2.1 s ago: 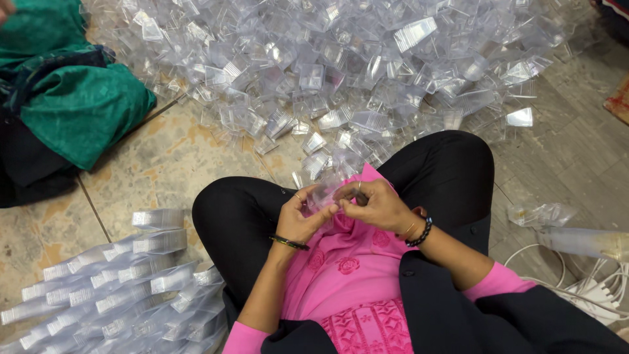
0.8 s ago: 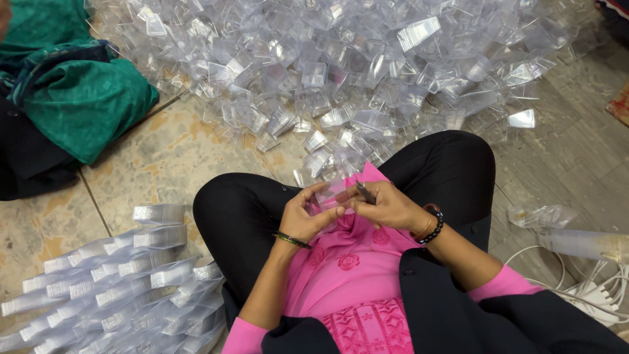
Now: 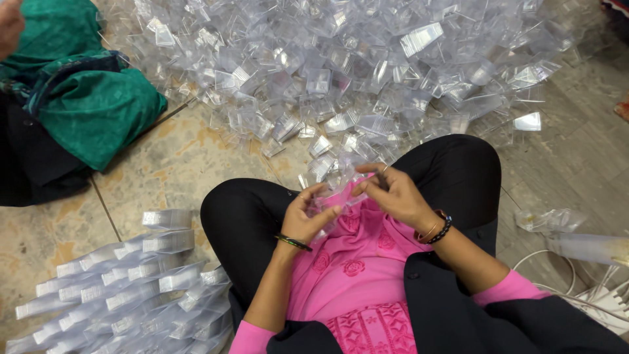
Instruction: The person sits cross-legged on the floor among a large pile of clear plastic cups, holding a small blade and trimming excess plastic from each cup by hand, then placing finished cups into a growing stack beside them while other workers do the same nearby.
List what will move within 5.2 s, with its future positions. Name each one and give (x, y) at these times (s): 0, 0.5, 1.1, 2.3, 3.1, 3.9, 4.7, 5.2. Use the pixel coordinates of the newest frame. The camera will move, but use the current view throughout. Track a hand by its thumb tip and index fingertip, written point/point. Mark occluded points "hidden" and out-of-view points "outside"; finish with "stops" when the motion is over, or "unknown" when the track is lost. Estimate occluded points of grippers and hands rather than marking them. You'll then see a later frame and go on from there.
small dark blade: (380, 182) (389, 174) (368, 199) hidden (309, 134) (344, 157) (360, 147) (378, 178)
stack of nested clear plastic cups: (327, 205) (317, 216) (332, 213) (327, 226) (282, 170) (316, 177) (311, 182) (332, 205)
left hand: (337, 210)/(324, 183) (317, 193)/(317, 182) (339, 204)/(334, 193) (329, 219)/(332, 192) (255, 157)/(275, 149) (317, 161)/(319, 160) (301, 150)/(321, 169) (330, 171)/(346, 178)
right hand: (362, 185)/(354, 172) (370, 177)/(364, 160) (350, 200)/(345, 180) (621, 243)/outside (319, 139)/(318, 136) (328, 162)/(336, 177) (341, 155)/(345, 146) (364, 192)/(351, 164)

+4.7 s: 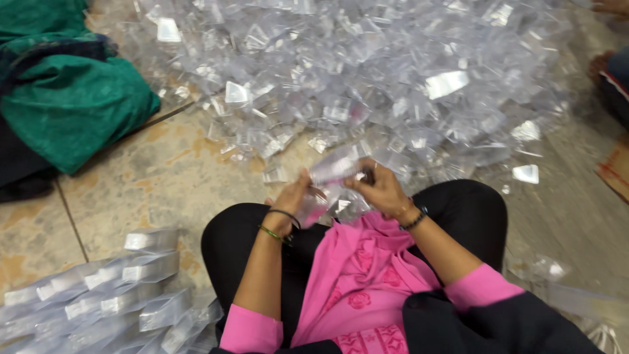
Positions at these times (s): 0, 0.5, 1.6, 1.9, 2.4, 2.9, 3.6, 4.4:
small dark blade: (368, 177) (388, 214) (394, 229) (397, 232) (396, 226) (374, 254) (380, 245) (398, 224)
stack of nested clear plastic cups: (312, 206) (334, 235) (358, 248) (359, 251) (354, 246) (318, 254) (339, 262) (331, 257)
left hand: (306, 172)/(321, 192) (336, 199)/(350, 207) (362, 249)/(360, 233) (363, 256)/(362, 229) (357, 253)/(358, 228) (327, 251)/(325, 226) (348, 268)/(347, 238) (342, 262)/(340, 235)
right hand: (348, 183)/(351, 173) (372, 227)/(360, 196) (381, 243)/(370, 238) (383, 248)/(375, 242) (381, 242)/(378, 236) (380, 267)/(379, 258) (365, 261)/(357, 254) (381, 236)/(379, 232)

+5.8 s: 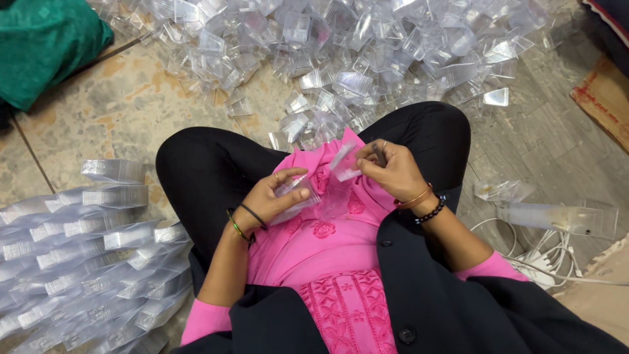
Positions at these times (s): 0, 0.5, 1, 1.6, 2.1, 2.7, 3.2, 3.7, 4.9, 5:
small dark blade: (379, 155) (360, 167) (356, 167) (378, 150) (379, 148) (282, 93) (299, 100) (319, 84) (318, 82) (308, 100)
stack of nested clear plastic cups: (296, 197) (308, 190) (311, 188) (305, 188) (293, 189) (264, 181) (268, 179) (254, 183) (262, 168) (273, 171)
clear plastic cup: hidden hidden hidden hidden hidden hidden hidden (304, 109) (287, 110) (289, 135)
left hand: (305, 195)/(307, 174) (316, 195)/(314, 173) (322, 200)/(316, 173) (283, 150)/(318, 158) (294, 163)/(294, 163) (261, 166)/(267, 154) (267, 160)/(261, 149) (234, 161)/(244, 155) (258, 149)/(262, 152) (276, 150)/(277, 152)
right hand: (361, 163)/(359, 160) (343, 180)/(336, 177) (348, 187)/(339, 181) (354, 151)/(354, 151) (358, 147)/(354, 145) (272, 106)/(276, 104) (285, 118)/(280, 114) (319, 92)/(322, 90) (296, 98)/(292, 98) (298, 116)/(293, 120)

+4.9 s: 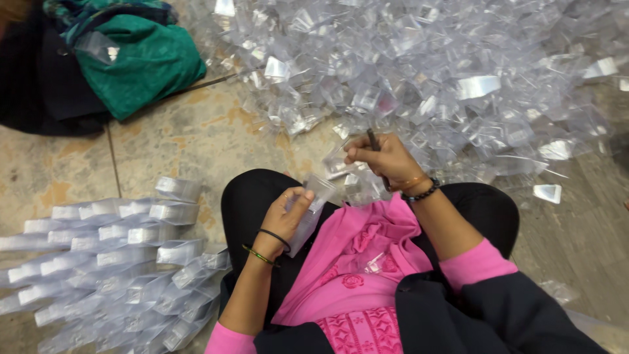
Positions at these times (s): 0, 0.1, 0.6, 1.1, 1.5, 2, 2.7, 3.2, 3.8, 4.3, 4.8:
small dark blade: (374, 145) (365, 161) (356, 197) (321, 151) (376, 131) (399, 169) (469, 164) (396, 179) (371, 200) (366, 202) (375, 187)
stack of nested clear plastic cups: (308, 212) (316, 217) (331, 224) (284, 222) (306, 220) (342, 222) (364, 182) (347, 175) (342, 166) (339, 171) (345, 183)
clear plastic cup: (339, 161) (338, 187) hidden hidden hidden hidden hidden hidden hidden hidden hidden
clear plastic cup: hidden hidden hidden hidden (353, 145) (375, 185) hidden hidden hidden hidden hidden
left hand: (309, 195)/(310, 197) (324, 199)/(323, 199) (329, 198)/(339, 184) (257, 192)/(277, 184) (291, 188)/(307, 185) (354, 185)/(362, 195) (364, 153)/(365, 153) (320, 138)/(351, 128) (303, 145)/(315, 127) (313, 155)/(309, 133) (318, 164)/(317, 144)
right hand: (352, 155)/(347, 153) (353, 174)/(346, 174) (346, 198)/(334, 195) (331, 150)/(332, 150) (365, 140)/(369, 141) (381, 176)/(377, 162) (447, 158)/(445, 150) (374, 180)/(376, 164) (347, 203)/(370, 177) (342, 210)/(366, 180) (353, 181)/(367, 178)

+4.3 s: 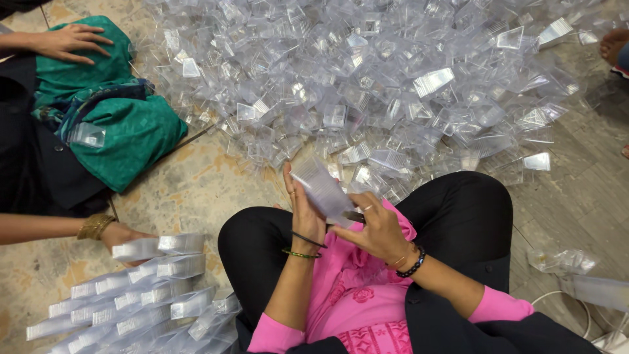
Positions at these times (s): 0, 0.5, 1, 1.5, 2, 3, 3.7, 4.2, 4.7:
small dark blade: (355, 216) (360, 199) (361, 221) (364, 230) (365, 237) (386, 240) (388, 250) (393, 241) (423, 221)
stack of nested clear plastic cups: (323, 192) (332, 202) (319, 206) (323, 219) (341, 276) (348, 283) (352, 288) (350, 282) (321, 260)
left hand: (295, 183)/(289, 164) (303, 190)/(299, 172) (281, 188)/(297, 166) (294, 192)/(312, 180) (326, 238)/(348, 240) (341, 268)/(359, 276) (343, 260)/(366, 273) (340, 267)/(362, 276) (301, 220)/(331, 224)
right hand: (334, 229)/(349, 195) (337, 199)/(351, 192) (338, 239)/(343, 214) (343, 240)/(348, 217) (354, 269)/(352, 259) (369, 267)/(366, 260) (373, 278)/(369, 270) (375, 267)/(372, 259) (395, 239)/(394, 227)

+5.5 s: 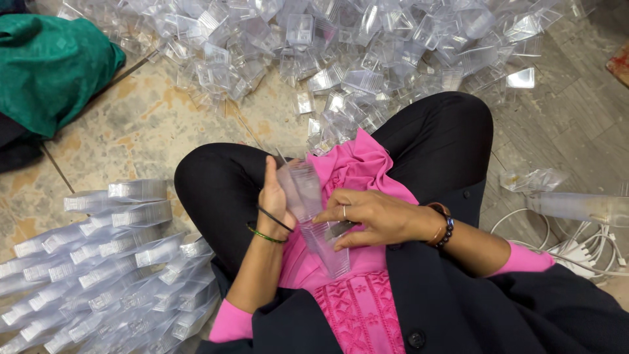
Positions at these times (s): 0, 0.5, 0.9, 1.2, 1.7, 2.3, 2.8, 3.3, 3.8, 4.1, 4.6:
small dark blade: (340, 229) (340, 228) (376, 156) (366, 163) (359, 171) (359, 213) (323, 134) (353, 151) (271, 126) (272, 127) (343, 154)
stack of nested clear plastic cups: (313, 211) (315, 220) (330, 228) (333, 229) (336, 235) (316, 228) (324, 221) (333, 220) (312, 219) (283, 216) (321, 206)
left hand: (269, 161)/(302, 160) (270, 169)/(300, 165) (301, 178)/(331, 171) (312, 179)/(335, 183) (320, 185)/(326, 189) (284, 200)/(317, 193) (299, 194)/(325, 190) (317, 187)/(334, 181) (271, 196)/(290, 173) (242, 195)/(266, 168) (309, 179)/(311, 160)
right hand: (341, 250)/(316, 220) (340, 246)/(314, 223) (352, 171)/(343, 158) (344, 175)/(346, 183) (337, 184)/(349, 190) (366, 216)/(360, 205) (322, 142)/(327, 134) (334, 160)/(330, 155) (270, 140)/(273, 137) (279, 119)/(271, 113) (331, 172)/(312, 142)

